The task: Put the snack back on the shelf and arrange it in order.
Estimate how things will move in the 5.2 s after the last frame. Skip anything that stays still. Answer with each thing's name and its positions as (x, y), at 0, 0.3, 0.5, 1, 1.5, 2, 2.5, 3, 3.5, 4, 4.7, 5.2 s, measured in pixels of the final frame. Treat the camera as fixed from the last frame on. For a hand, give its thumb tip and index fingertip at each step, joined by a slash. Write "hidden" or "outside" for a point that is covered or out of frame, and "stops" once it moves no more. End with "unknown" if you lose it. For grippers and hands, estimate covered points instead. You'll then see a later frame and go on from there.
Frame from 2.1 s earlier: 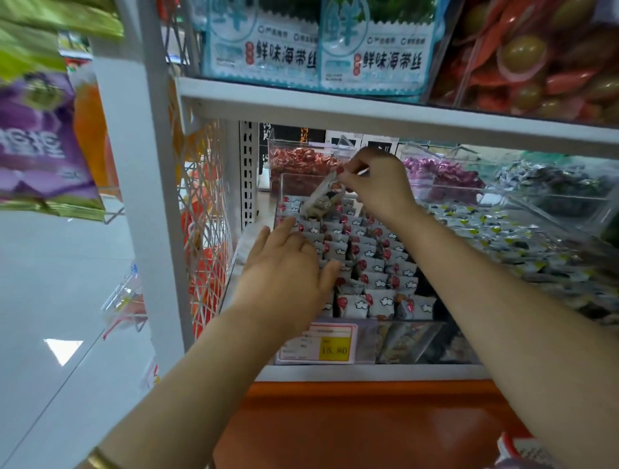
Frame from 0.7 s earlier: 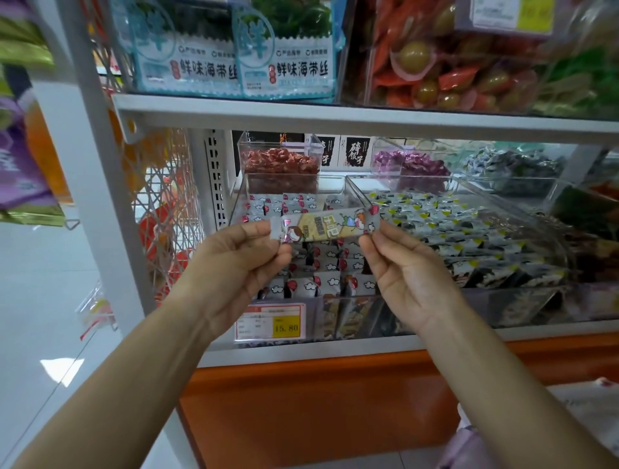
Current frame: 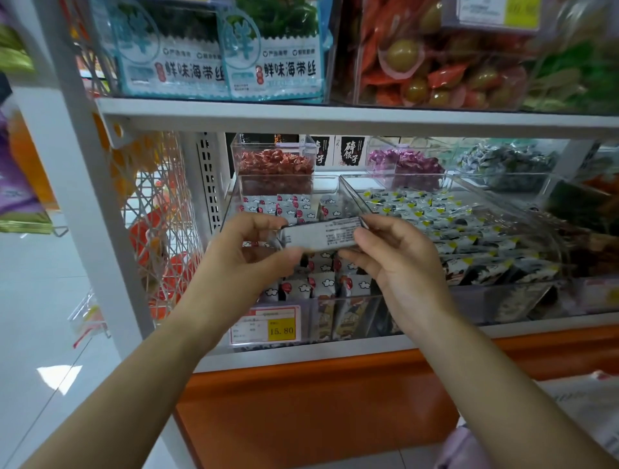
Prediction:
cartoon-wrapped snack bar: (320, 236) (318, 251) (328, 256) (313, 273) (320, 265) (315, 253) (306, 204) (270, 199) hidden hidden hidden hidden
cartoon-wrapped snack bar: hidden hidden hidden hidden hidden hidden hidden hidden hidden (275, 184) (311, 232) (318, 227)
left hand: (301, 250)/(288, 219) (295, 249)/(294, 221) (304, 258)/(302, 230) (288, 251)/(282, 271) (295, 261)/(296, 241) (283, 244)/(290, 240) (269, 219)/(251, 190) (268, 233)/(252, 207) (269, 235)/(255, 221) (265, 231)/(252, 209) (258, 225)/(273, 243) (270, 223)/(276, 246)
right hand: (355, 234)/(354, 220) (345, 239)/(339, 224) (350, 231)/(345, 242) (333, 243)/(327, 254) (344, 242)/(336, 253) (351, 236)/(333, 244) (316, 190)/(324, 187) (253, 196)/(266, 182) (269, 190)/(267, 192) (288, 159)/(292, 163) (360, 231)/(351, 225) (361, 234)/(357, 221)

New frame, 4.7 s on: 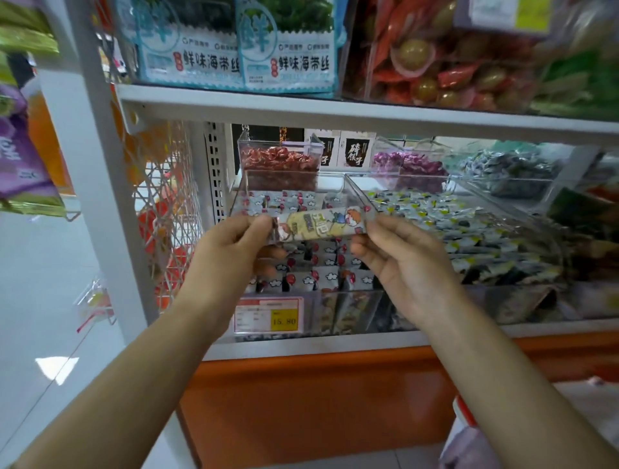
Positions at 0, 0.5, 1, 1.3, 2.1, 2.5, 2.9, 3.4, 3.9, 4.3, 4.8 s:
cartoon-wrapped snack bar: (317, 224) (325, 220) (330, 230) (332, 243) (328, 251) (337, 257) (323, 223) (281, 185) hidden hidden hidden
cartoon-wrapped snack bar: hidden hidden hidden hidden hidden hidden hidden hidden hidden (273, 191) (308, 209)
left hand: (266, 216)/(279, 234) (277, 213)/(283, 236) (293, 230)/(304, 226) (296, 244)/(308, 216) (307, 248)/(306, 233) (306, 241)/(313, 228) (278, 205)/(280, 193) (273, 226)/(257, 196) (274, 228)/(262, 210) (268, 227)/(262, 218) (274, 205)/(261, 182)
right hand: (365, 226)/(357, 219) (366, 229)/(362, 216) (361, 228)/(352, 213) (352, 228)/(352, 232) (346, 229)/(343, 240) (362, 244)/(355, 253) (335, 223)/(332, 209) (284, 169)/(287, 168) (282, 167)/(280, 175) (268, 176)/(271, 177) (343, 191)/(336, 194)

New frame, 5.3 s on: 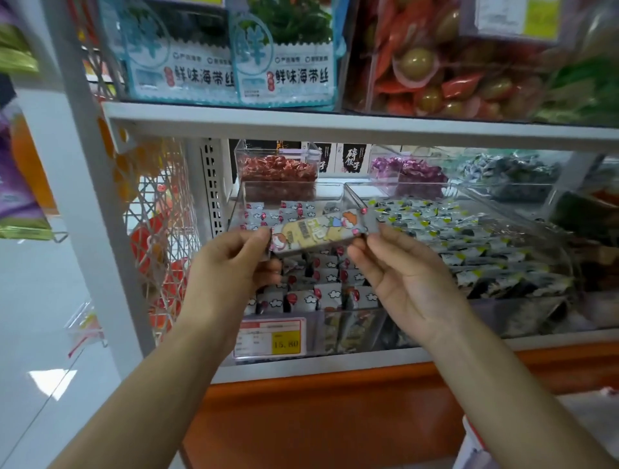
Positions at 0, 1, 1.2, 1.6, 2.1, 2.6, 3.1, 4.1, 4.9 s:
cartoon-wrapped snack bar: (319, 231) (328, 238) (330, 243) (335, 259) (319, 275) (334, 263) (323, 256) (272, 187) (302, 177)
left hand: (263, 229)/(278, 249) (296, 252)/(306, 234) (305, 261)/(310, 220) (309, 278)/(321, 237) (299, 242)/(301, 267) (301, 269)/(310, 242) (281, 248)/(298, 228) (273, 244)/(262, 222) (312, 215)/(284, 205)
right hand: (368, 242)/(360, 229) (375, 232)/(369, 223) (371, 227)/(360, 217) (359, 242)/(358, 253) (342, 246)/(338, 257) (362, 240)/(356, 255) (376, 248)/(357, 245) (268, 168)/(271, 167) (315, 161)/(320, 160)

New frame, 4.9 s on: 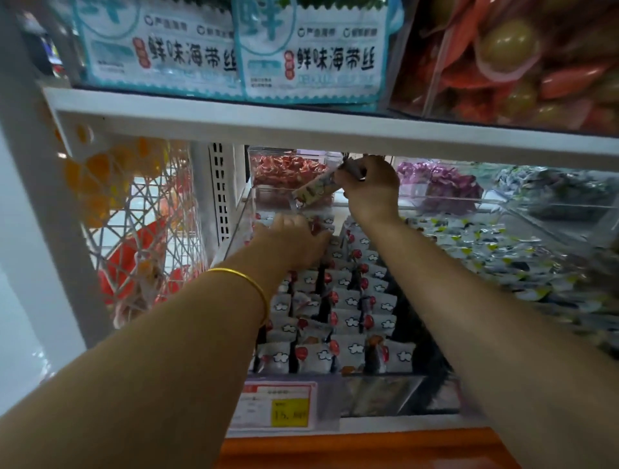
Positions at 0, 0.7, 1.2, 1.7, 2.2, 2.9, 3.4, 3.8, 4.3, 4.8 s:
cartoon-wrapped snack bar: (321, 187) (284, 211) hidden hidden hidden hidden hidden hidden hidden hidden
cartoon-wrapped snack bar: hidden hidden hidden (303, 355) (353, 298) (333, 292) (351, 314) (357, 335) (336, 359) (343, 340)
left hand: (331, 232)/(298, 217) (327, 246)/(296, 220) (283, 303)/(272, 252) (288, 347)/(288, 281) (303, 321)/(308, 292) (265, 304)/(272, 306) (306, 316)/(307, 275) (319, 335)/(322, 308) (303, 331)/(289, 369) (297, 322)/(310, 303)
right hand: (338, 168)/(344, 168) (280, 201)/(287, 207) (322, 252)/(309, 246) (297, 338)/(303, 345) (415, 271)/(409, 277) (395, 300)/(390, 282) (394, 297)/(380, 282) (398, 296)/(400, 325) (375, 310)/(374, 335) (377, 312)/(372, 328)

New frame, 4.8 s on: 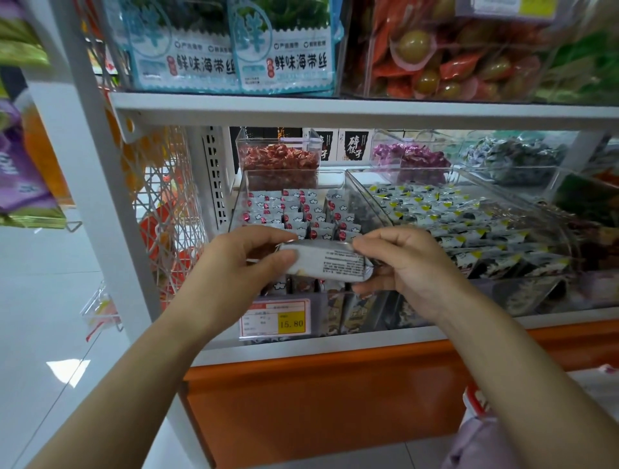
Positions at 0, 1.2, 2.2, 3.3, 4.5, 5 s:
cartoon-wrapped snack bar: (325, 261) (301, 273) hidden hidden hidden hidden
cartoon-wrapped snack bar: hidden hidden (325, 228) (317, 219) (319, 247) (319, 260)
left hand: (291, 249)/(299, 237) (279, 267)/(278, 241) (283, 237)/(277, 211) (275, 244)/(276, 208) (295, 252)/(298, 220) (292, 240)/(292, 255)
right hand: (348, 242)/(345, 252) (285, 278)/(298, 261) (353, 189)/(351, 196) (358, 231)/(357, 213) (348, 224)/(347, 231) (341, 228)/(342, 243)

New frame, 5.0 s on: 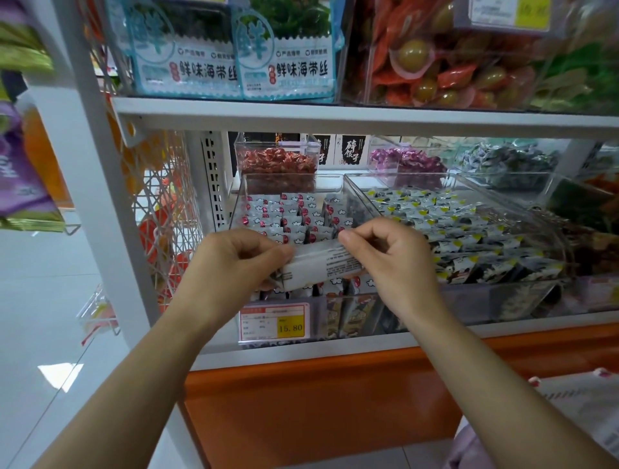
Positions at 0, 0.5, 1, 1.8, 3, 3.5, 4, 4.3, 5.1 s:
cartoon-wrapped snack bar: (318, 264) (326, 261) (314, 228) (317, 243) hidden hidden hidden hidden hidden
cartoon-wrapped snack bar: hidden hidden hidden hidden (314, 220) (316, 227) (320, 234) (318, 232) (309, 233)
left hand: (292, 244)/(292, 259) (304, 257)/(299, 239) (281, 225)/(284, 218) (296, 262)/(292, 254) (259, 238)/(268, 219) (276, 225)/(278, 224) (272, 235)/(275, 238) (271, 245)/(276, 221) (265, 243)/(274, 227)
right hand: (341, 233)/(341, 248) (350, 234)/(350, 250) (335, 232)/(337, 204) (309, 224)/(320, 201) (334, 179)/(330, 186) (360, 214)/(354, 207) (362, 214)/(356, 229) (365, 215)/(356, 230) (352, 233)/(353, 224)

